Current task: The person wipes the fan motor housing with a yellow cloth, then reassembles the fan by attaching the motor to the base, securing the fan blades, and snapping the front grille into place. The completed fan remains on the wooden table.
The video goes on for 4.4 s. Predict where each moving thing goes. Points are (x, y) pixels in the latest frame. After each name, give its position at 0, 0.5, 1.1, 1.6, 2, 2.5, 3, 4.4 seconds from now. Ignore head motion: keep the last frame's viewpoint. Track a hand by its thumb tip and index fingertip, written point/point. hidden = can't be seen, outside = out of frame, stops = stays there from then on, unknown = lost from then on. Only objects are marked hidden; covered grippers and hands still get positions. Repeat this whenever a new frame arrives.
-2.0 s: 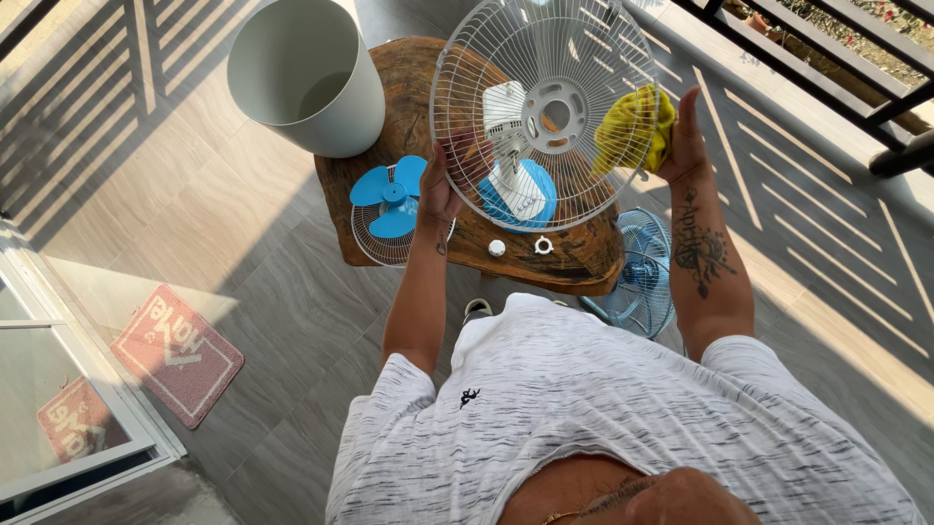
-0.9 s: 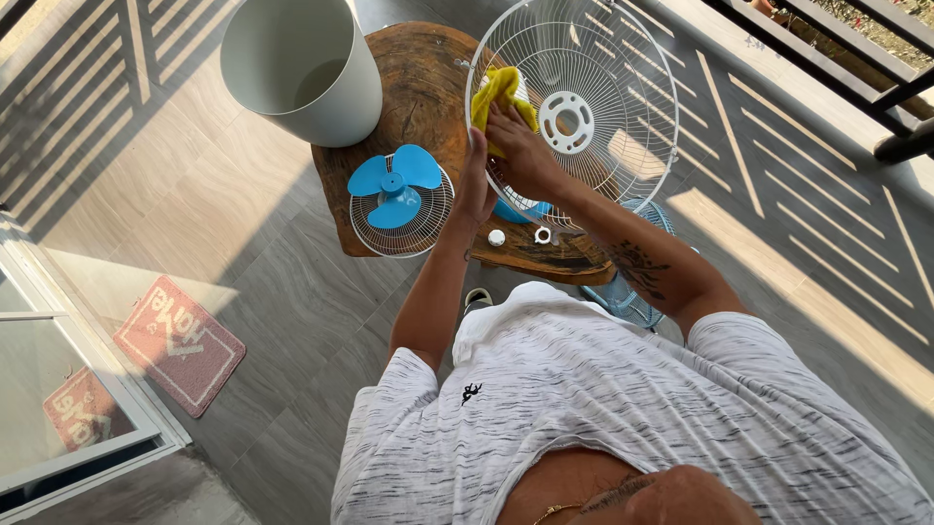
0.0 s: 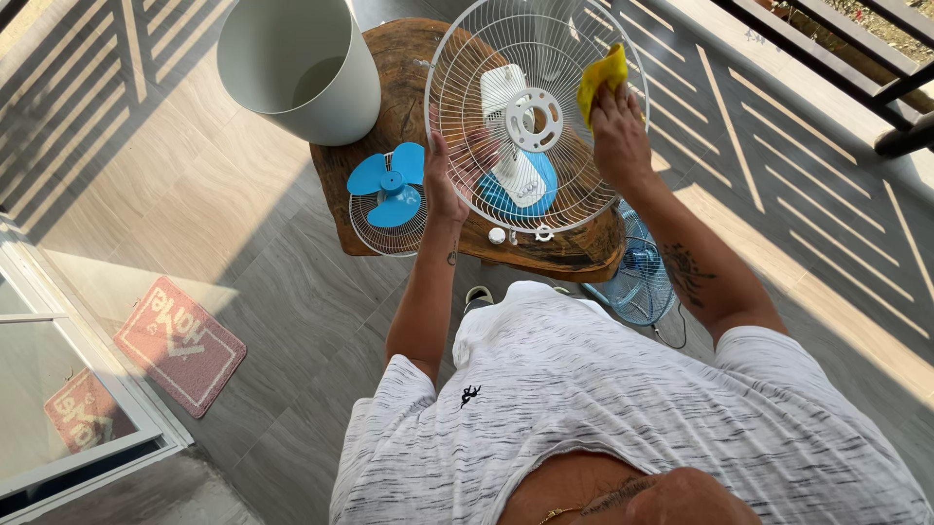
white wire rear fan grille: (536, 117) (578, 139) (501, 121) (492, 130) (404, 157) (362, 163) (426, 105) (446, 152)
yellow cloth: (603, 79) (519, 133) (552, 176) (457, 165) (564, 112) (592, 140) (597, 113) (511, 167)
left hand: (433, 135)/(436, 127) (481, 146)/(492, 126) (408, 153)/(411, 137) (402, 158)/(405, 141) (338, 218)/(336, 204) (350, 209)/(307, 181) (416, 144)/(428, 109) (461, 192)/(481, 163)
right hand: (607, 119)/(595, 103) (520, 115)/(516, 109) (570, 205)/(553, 196) (468, 214)/(439, 197) (607, 79)/(594, 67) (622, 110)/(609, 103) (625, 83)/(613, 74) (517, 145)/(511, 142)

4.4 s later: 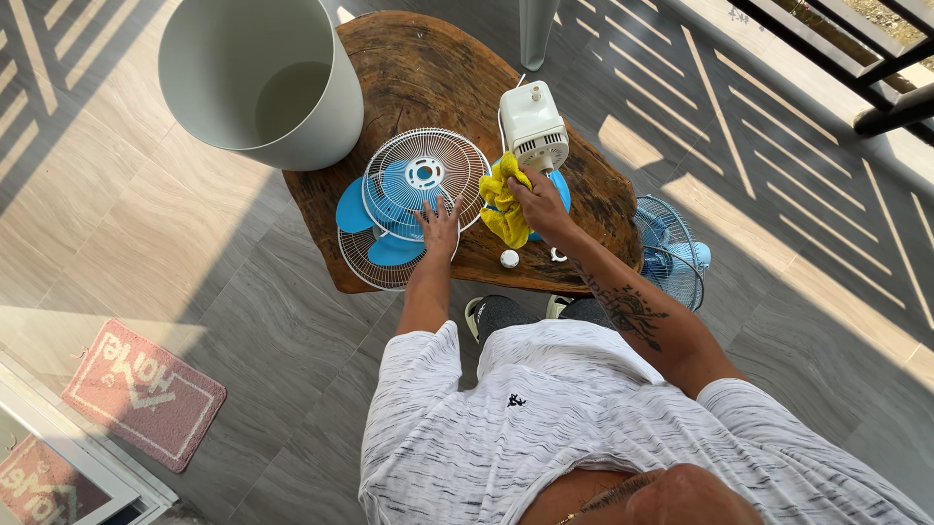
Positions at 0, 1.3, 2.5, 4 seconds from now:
white wire rear fan grille: (426, 181) (400, 193) stops
yellow cloth: (505, 201) (476, 104) (519, 141) (515, 128)
left hand: (446, 221)/(463, 188) (425, 132)/(414, 105) (507, 160)/(450, 124) (488, 145)/(466, 135)
right hand: (509, 180)/(501, 175) (513, 68)/(508, 58) (527, 122)/(517, 117) (500, 155)/(506, 148)

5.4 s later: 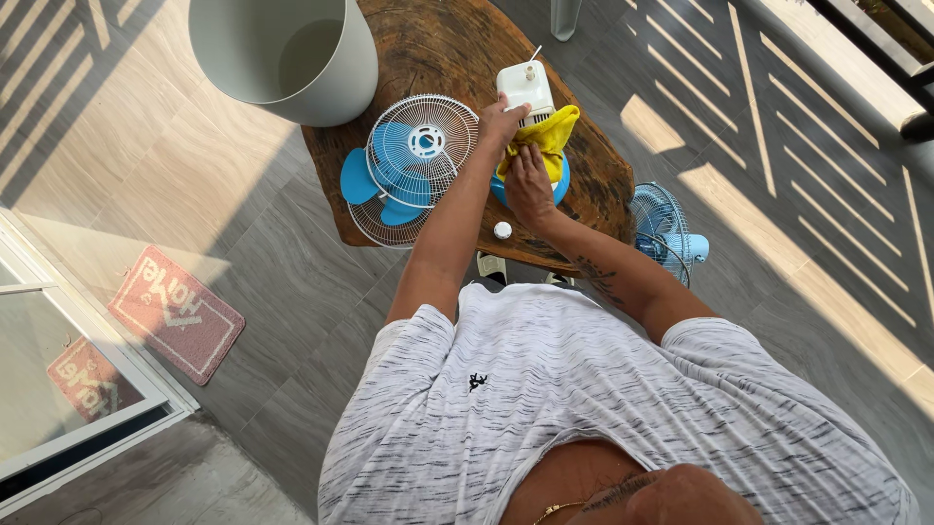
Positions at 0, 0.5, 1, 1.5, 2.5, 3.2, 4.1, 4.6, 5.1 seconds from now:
yellow cloth: (543, 140) (531, 168) (521, 212) (519, 163) (507, 109) (475, 135) (486, 148) (528, 182) (565, 156)
left hand: (526, 102)/(507, 91) (530, 107)/(515, 84) (534, 114)/(523, 97) (539, 113)/(528, 97) (515, 99)/(529, 97) (464, 144)/(478, 144) (520, 163)/(501, 131) (556, 193)/(554, 161) (538, 177)/(502, 138)
right hand: (509, 171)/(511, 157) (552, 176)/(554, 170) (533, 209)/(536, 206) (552, 157)/(536, 149) (542, 87)/(547, 74) (529, 81)/(537, 71) (551, 175)/(556, 143) (544, 171)/(547, 152) (535, 107)/(533, 92)

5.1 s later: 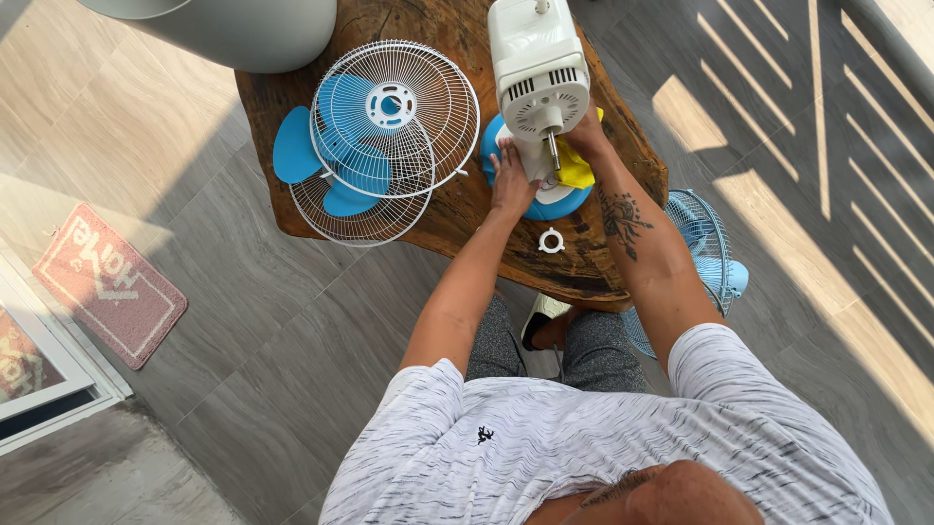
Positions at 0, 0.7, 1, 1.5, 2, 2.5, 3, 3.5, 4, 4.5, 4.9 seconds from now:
yellow cloth: (575, 165) (580, 186) (583, 147) (591, 172) (580, 177) (529, 176) (497, 142) (496, 137) (538, 187) (554, 188) (558, 238)
left hand: (543, 182)/(511, 138) (540, 182)/(511, 144) (545, 187)/(513, 147) (546, 193)/(515, 150) (544, 181)/(516, 145) (532, 166)/(517, 141) (521, 131)/(519, 113) (518, 121)/(511, 108) (557, 202)/(551, 177) (542, 201)/(533, 162) (552, 203)/(535, 169)
right hand: (549, 110)/(549, 94) (562, 181)/(563, 156) (537, 129)/(542, 104) (560, 151)/(564, 127) (568, 182)/(561, 157) (555, 187)/(562, 156) (552, 194)/(560, 162) (554, 195)/(558, 166) (563, 196)/(559, 165) (572, 165)/(577, 148) (573, 225)/(566, 214)

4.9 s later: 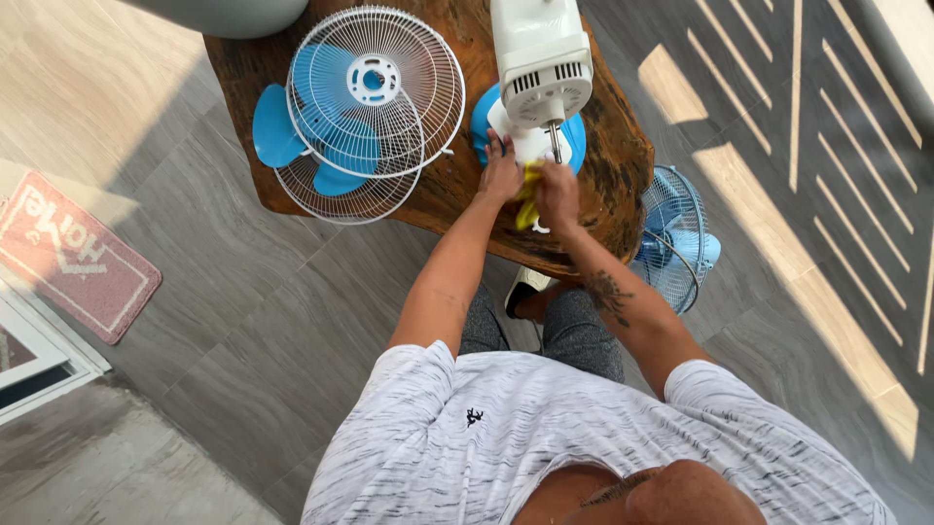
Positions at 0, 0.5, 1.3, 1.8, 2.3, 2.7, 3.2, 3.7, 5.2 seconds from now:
yellow cloth: (528, 195) (546, 159) (547, 150) (526, 175) (558, 125) (557, 121) (561, 159) (497, 88) (511, 81)
left hand: (523, 163)/(505, 129) (510, 172)/(494, 135) (492, 161)/(491, 117) (523, 130)/(488, 96) (512, 145)/(491, 106) (512, 158)/(493, 117) (487, 155)/(466, 130) (490, 82)/(489, 76) (482, 70)/(486, 82)
right hand: (543, 182)/(536, 171) (529, 170)/(551, 144) (552, 160)/(554, 137) (530, 202)/(519, 186) (525, 131)/(539, 104) (533, 132)/(539, 108) (585, 147)/(576, 135) (497, 81)/(521, 55) (524, 48)/(512, 50)

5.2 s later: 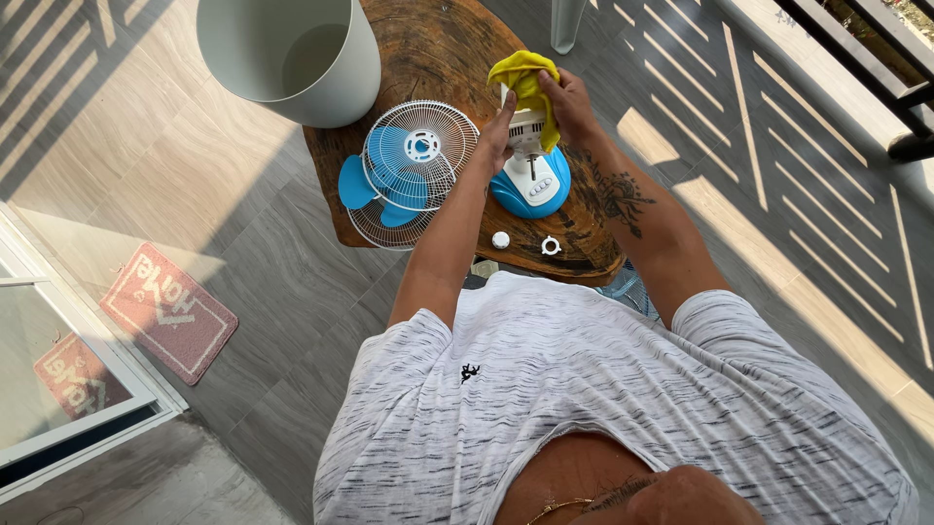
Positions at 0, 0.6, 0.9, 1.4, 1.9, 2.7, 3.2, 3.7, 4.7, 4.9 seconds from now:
white wire rear fan grille: (422, 152) (422, 152) (422, 152) (422, 152) (411, 137) (404, 132) (399, 198) (474, 246) (503, 170) (505, 162)
yellow cloth: (527, 88) (602, 234) (578, 227) (551, 208) (558, 230) stops
left hand: (505, 93)/(510, 105) (495, 257)/(490, 260) (504, 263)/(491, 259) (460, 219)/(449, 223) (424, 183)/(427, 205) (417, 174)/(412, 176) (420, 216)/(414, 214) (400, 225)/(403, 194) (434, 119)/(440, 107) (435, 112)/(442, 101)
right hand: (541, 69)/(530, 72) (597, 215)/(593, 213) (570, 215)/(578, 206) (549, 206)/(563, 187) (524, 213)/(530, 201) (492, 205)/(492, 164) (456, 194)/(456, 161) (574, 169)/(562, 160) (581, 131)/(572, 131) (579, 126)/(570, 125)

